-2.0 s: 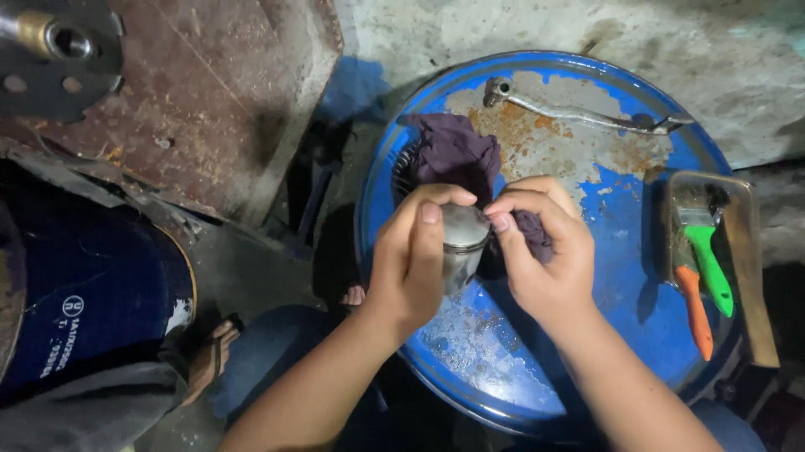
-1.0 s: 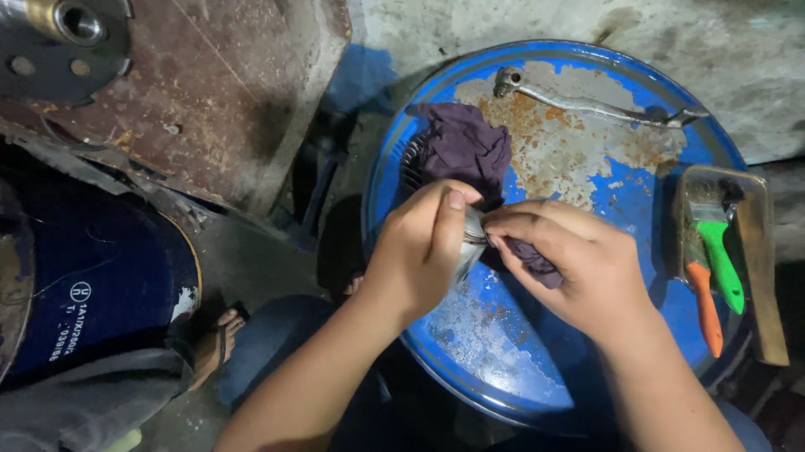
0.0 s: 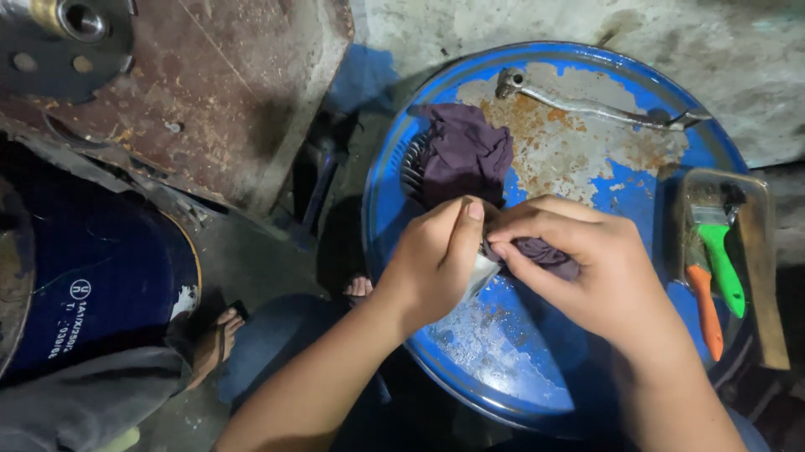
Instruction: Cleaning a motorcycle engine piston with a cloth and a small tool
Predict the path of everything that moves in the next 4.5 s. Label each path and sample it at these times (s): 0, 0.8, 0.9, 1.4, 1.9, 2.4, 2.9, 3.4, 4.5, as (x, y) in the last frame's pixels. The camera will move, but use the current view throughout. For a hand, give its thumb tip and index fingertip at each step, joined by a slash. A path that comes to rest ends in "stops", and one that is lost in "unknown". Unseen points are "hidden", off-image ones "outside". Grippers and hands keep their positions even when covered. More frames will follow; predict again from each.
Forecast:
silver metal piston: (482, 266) (471, 253) (467, 251) (471, 221) (465, 220) (468, 228) (485, 269) (445, 177) (466, 226)
dark purple cloth: (468, 161) (479, 163) (480, 166) (497, 174) (501, 178) (502, 181) (508, 166) (490, 151) (482, 154)
left hand: (474, 210)/(495, 225) (465, 190)/(469, 220) (463, 193)/(475, 209) (471, 190)/(479, 182) (467, 182)/(474, 178) (484, 202)/(483, 192) (515, 295)/(530, 259) (450, 140)/(427, 120) (487, 199)/(480, 183)
right hand: (496, 250)/(492, 247) (510, 201)/(506, 206) (538, 176)/(537, 181) (564, 173)/(561, 140) (578, 162)/(586, 160) (606, 152)/(617, 152) outside (540, 132)/(543, 123) (510, 226)/(516, 217)

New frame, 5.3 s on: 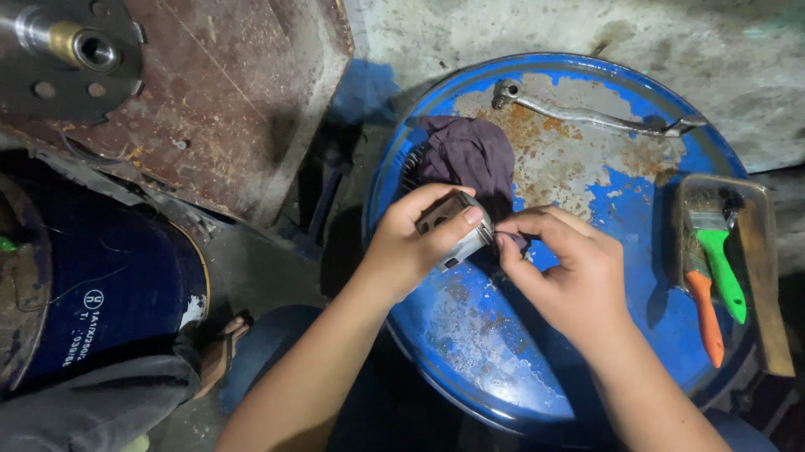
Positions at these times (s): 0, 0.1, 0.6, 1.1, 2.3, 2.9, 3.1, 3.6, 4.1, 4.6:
silver metal piston: (455, 230) (455, 230) (452, 230) (453, 232) (453, 227) (454, 226) (455, 226) (455, 227) (461, 226) (476, 240)
left hand: (478, 209)/(472, 192) (480, 214)/(471, 194) (478, 209)/(469, 189) (480, 220)/(470, 196) (486, 221)/(466, 195) (486, 221)/(465, 197) (488, 221)/(467, 196) (480, 209)/(465, 191) (484, 223)/(472, 192) (502, 263)/(484, 202)
right hand: (496, 231)/(500, 229) (498, 232)/(502, 230) (508, 232)/(495, 235) (497, 240)/(499, 238) (492, 237)/(492, 238) (501, 235)/(496, 235) (504, 236)/(500, 232) (505, 233)/(505, 214) (507, 230)/(509, 233) (516, 239)/(514, 233)

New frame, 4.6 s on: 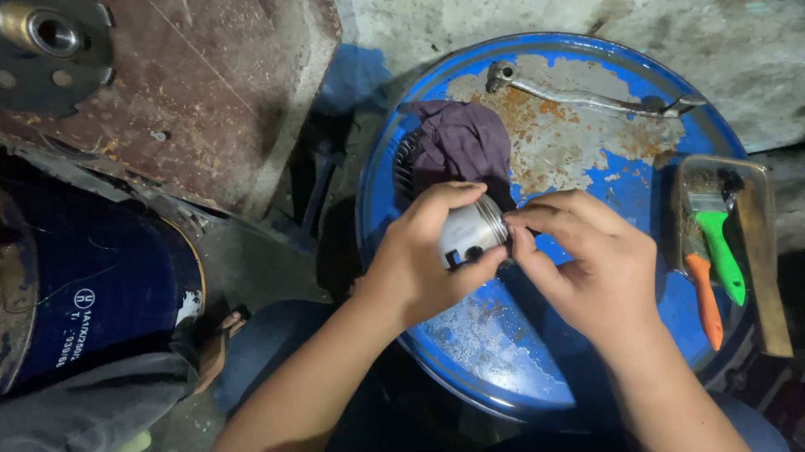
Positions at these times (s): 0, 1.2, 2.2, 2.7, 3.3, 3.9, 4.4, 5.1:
silver metal piston: (470, 231) (464, 226) (449, 215) (469, 238) (456, 210) (425, 193) (427, 222) (431, 217)
left hand: (497, 253)/(477, 191) (487, 238)/(474, 188) (484, 229)/(457, 181) (499, 257)/(486, 198) (496, 235)/(454, 174) (410, 178)/(419, 154) (410, 183)/(427, 171) (434, 185)/(435, 174)
right hand: (512, 229)/(509, 223) (504, 236)/(503, 219) (498, 234)/(493, 222) (511, 230)/(504, 218) (508, 227)/(498, 202) (476, 248)/(454, 220) (478, 240)/(457, 226) (465, 267)/(457, 266)

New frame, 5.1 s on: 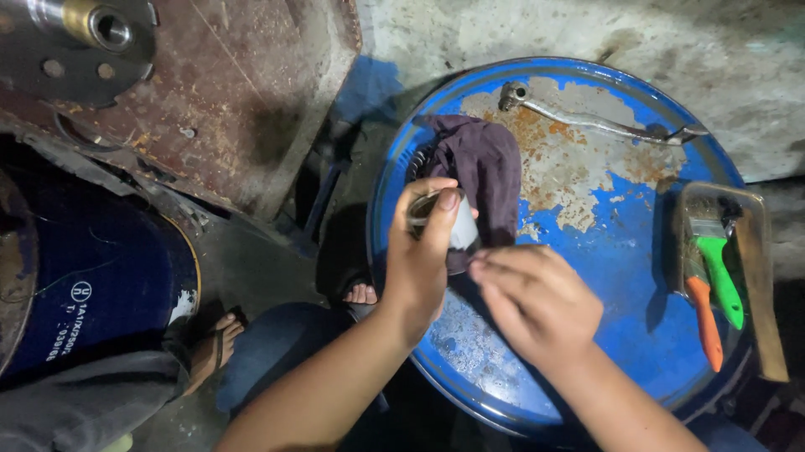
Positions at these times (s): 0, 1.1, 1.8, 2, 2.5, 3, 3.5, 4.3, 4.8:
silver metal piston: (448, 226) (470, 249) (448, 216) (446, 218) (456, 218) (462, 214) (461, 198) (458, 205) (456, 198)
dark purple cloth: (482, 171) (477, 164) (485, 161) (486, 161) (483, 159) stops
left hand: (454, 195)/(453, 185) (456, 192)/(498, 204) (416, 166)/(463, 174) (408, 175)/(453, 171) (423, 188)/(447, 174) (458, 196)/(451, 173) (484, 200)/(454, 164) (481, 197)/(448, 173) (476, 193)/(438, 173)
right hand: (482, 277)/(474, 275) (507, 230)/(506, 229) (494, 236)/(493, 234) (479, 257)/(471, 255) (489, 239)/(493, 233) (495, 237)/(490, 227) (490, 249)/(489, 241) (507, 226)/(511, 223) (478, 252)/(476, 247)

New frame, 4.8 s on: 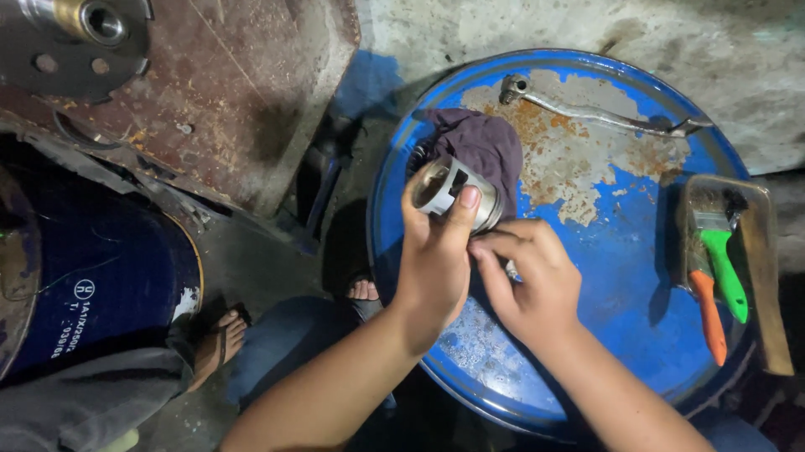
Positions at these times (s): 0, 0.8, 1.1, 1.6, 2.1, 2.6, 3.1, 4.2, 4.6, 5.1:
silver metal piston: (457, 193) (457, 210) (464, 212) (456, 216) (480, 239) (468, 233) (484, 238) (479, 234) (477, 233) (493, 239)
dark purple cloth: (484, 148) (489, 164) (508, 174) (482, 166) (486, 174) (478, 173) (482, 172) (493, 180) (487, 170) (489, 163)
left hand: (477, 189)/(438, 168) (451, 185)/(459, 189) (449, 186)/(477, 176) (466, 192)/(497, 189) (490, 188)/(516, 199) (480, 183)/(494, 195) (490, 195)/(503, 206) (499, 187)/(514, 199) (474, 189)/(515, 187) (487, 199)/(510, 194)
right hand: (479, 248)/(477, 243) (557, 209)/(559, 209) (625, 211)/(634, 211) (482, 264)/(455, 238) (499, 244)/(491, 204) (486, 260)/(480, 199) (497, 252)/(486, 208) (518, 196)/(503, 214) (489, 245)/(484, 191) (511, 231)/(491, 205)

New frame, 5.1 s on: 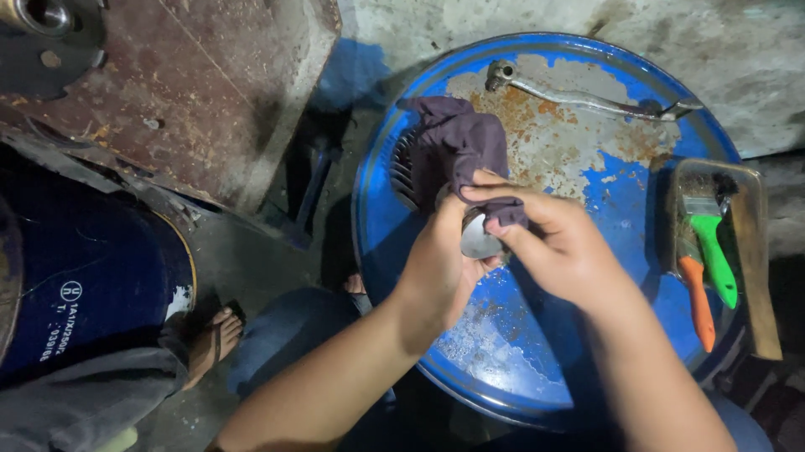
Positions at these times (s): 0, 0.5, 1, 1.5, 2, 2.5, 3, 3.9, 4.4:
silver metal piston: (475, 231) (475, 231) (475, 235) (474, 231) (491, 221) (464, 243) (501, 243) (496, 236) (470, 254)
dark purple cloth: (468, 153) (465, 154) (462, 158) (462, 153) (515, 171) (458, 163) (486, 172) (460, 155) (470, 173)
left hand: (468, 190)/(491, 184) (465, 192)/(490, 174) (465, 189)/(490, 170) (468, 184)/(493, 178) (532, 248)/(484, 194) (491, 260)/(494, 190) (508, 257)/(516, 202) (454, 282)/(494, 175) (474, 215)/(481, 182)
right hand: (491, 222)/(471, 197) (493, 230)/(469, 201) (507, 244)/(477, 203) (498, 220)/(471, 191) (680, 165)/(628, 141) (510, 212)/(496, 164) (597, 188)/(546, 151) (517, 187)/(489, 183) (525, 196)/(540, 185)

